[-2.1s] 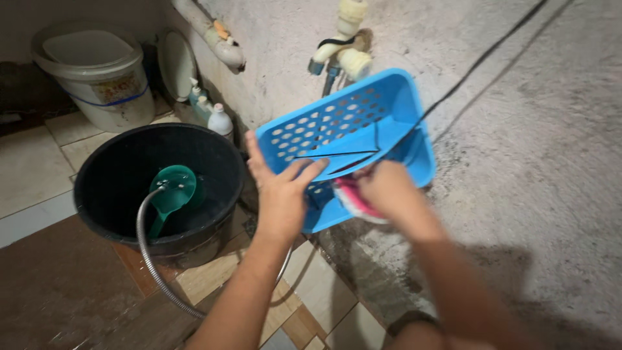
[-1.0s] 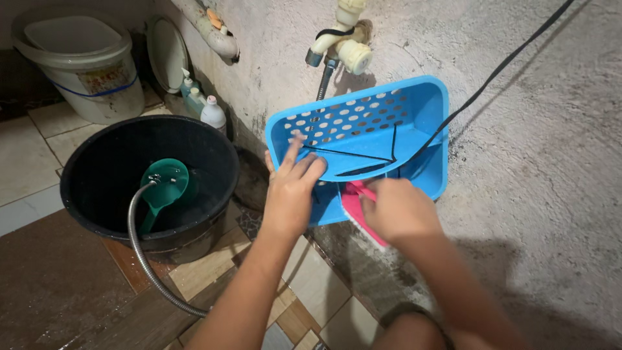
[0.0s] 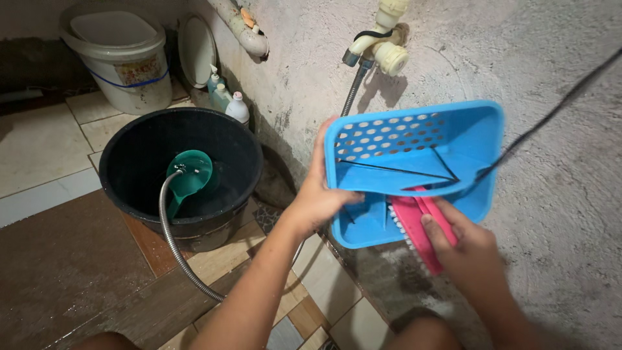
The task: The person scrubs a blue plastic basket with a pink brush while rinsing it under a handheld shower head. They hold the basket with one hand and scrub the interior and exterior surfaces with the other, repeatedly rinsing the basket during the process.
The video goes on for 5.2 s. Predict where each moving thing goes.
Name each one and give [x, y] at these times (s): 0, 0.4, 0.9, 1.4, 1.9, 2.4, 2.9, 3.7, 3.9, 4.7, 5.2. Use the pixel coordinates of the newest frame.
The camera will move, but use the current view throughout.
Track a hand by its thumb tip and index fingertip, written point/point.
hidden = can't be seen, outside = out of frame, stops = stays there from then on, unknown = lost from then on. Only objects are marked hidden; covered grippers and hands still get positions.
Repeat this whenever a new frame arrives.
blue plastic basket: [410, 173] [386, 164] [402, 158] [408, 167] [407, 165] [376, 155] [370, 156] [376, 156] [368, 158] [372, 161] [369, 164]
pink scrub brush: [419, 227] [422, 233] [394, 222] [371, 213] [385, 213] [449, 240] [375, 247] [340, 235] [344, 251] [360, 272] [453, 237]
left hand: [361, 198]/[334, 116] [357, 185]/[314, 110] [363, 170]/[348, 101] [359, 165]/[346, 102] [358, 160]/[351, 101] [306, 158]/[290, 109] [308, 160]/[289, 114] [314, 171]/[294, 123] [306, 169]/[286, 121] [314, 168]/[292, 127] [306, 170]/[291, 125]
right hand: [428, 220]/[436, 197] [427, 233]/[431, 204] [363, 218]/[372, 216] [382, 220]/[375, 217] [401, 225]/[384, 211] [455, 237]/[463, 213] [387, 237]/[386, 211] [347, 203]/[346, 206] [352, 229]/[353, 211] [380, 264]/[385, 234] [477, 233]/[468, 217]

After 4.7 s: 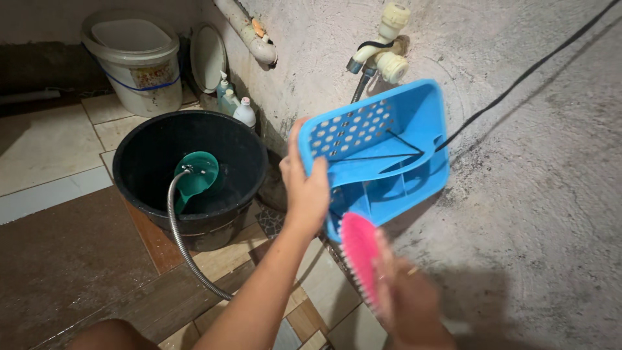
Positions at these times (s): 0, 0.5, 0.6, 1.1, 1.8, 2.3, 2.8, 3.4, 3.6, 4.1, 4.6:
blue plastic basket: [374, 157] [372, 159] [369, 156] [379, 164] [391, 170] [388, 167] [394, 171] [391, 168] [390, 167] [387, 165] [361, 153]
pink scrub brush: [363, 260] [450, 231] [463, 265] [378, 268] [384, 273] [399, 267] [409, 265] [406, 261] [407, 261] [407, 253] [377, 253]
left hand: [320, 163]/[301, 125] [314, 164]/[300, 123] [311, 162]/[297, 122] [328, 166]/[308, 122] [342, 176]/[323, 129] [353, 187]/[336, 130] [355, 191]/[339, 134] [359, 193]/[347, 135] [357, 193]/[344, 136] [351, 188]/[341, 133] [314, 172]/[304, 124]
right hand: [382, 253]/[386, 224] [472, 227]/[464, 212] [459, 249]/[461, 214] [366, 263]/[355, 209] [379, 272]/[363, 212] [401, 264]/[372, 208] [398, 263]/[386, 233] [404, 259]/[395, 241] [402, 259]/[402, 247] [394, 251]/[387, 231] [379, 249]/[371, 223]

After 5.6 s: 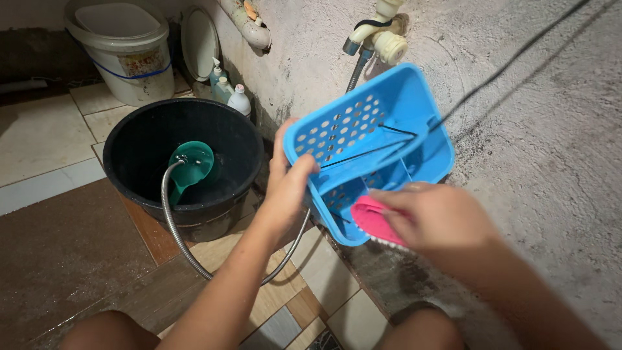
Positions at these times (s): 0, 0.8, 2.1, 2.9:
blue plastic basket: [369, 154] [374, 152] [379, 156] [371, 131]
pink scrub brush: [383, 223] [352, 223] [447, 167] [393, 213]
left hand: [313, 164]/[303, 117] [320, 161]/[311, 123] [337, 134]/[329, 101] [331, 155]/[284, 114]
right hand: [385, 217]/[371, 196] [348, 201]/[349, 198] [404, 189]/[415, 180] [387, 207]/[375, 196]

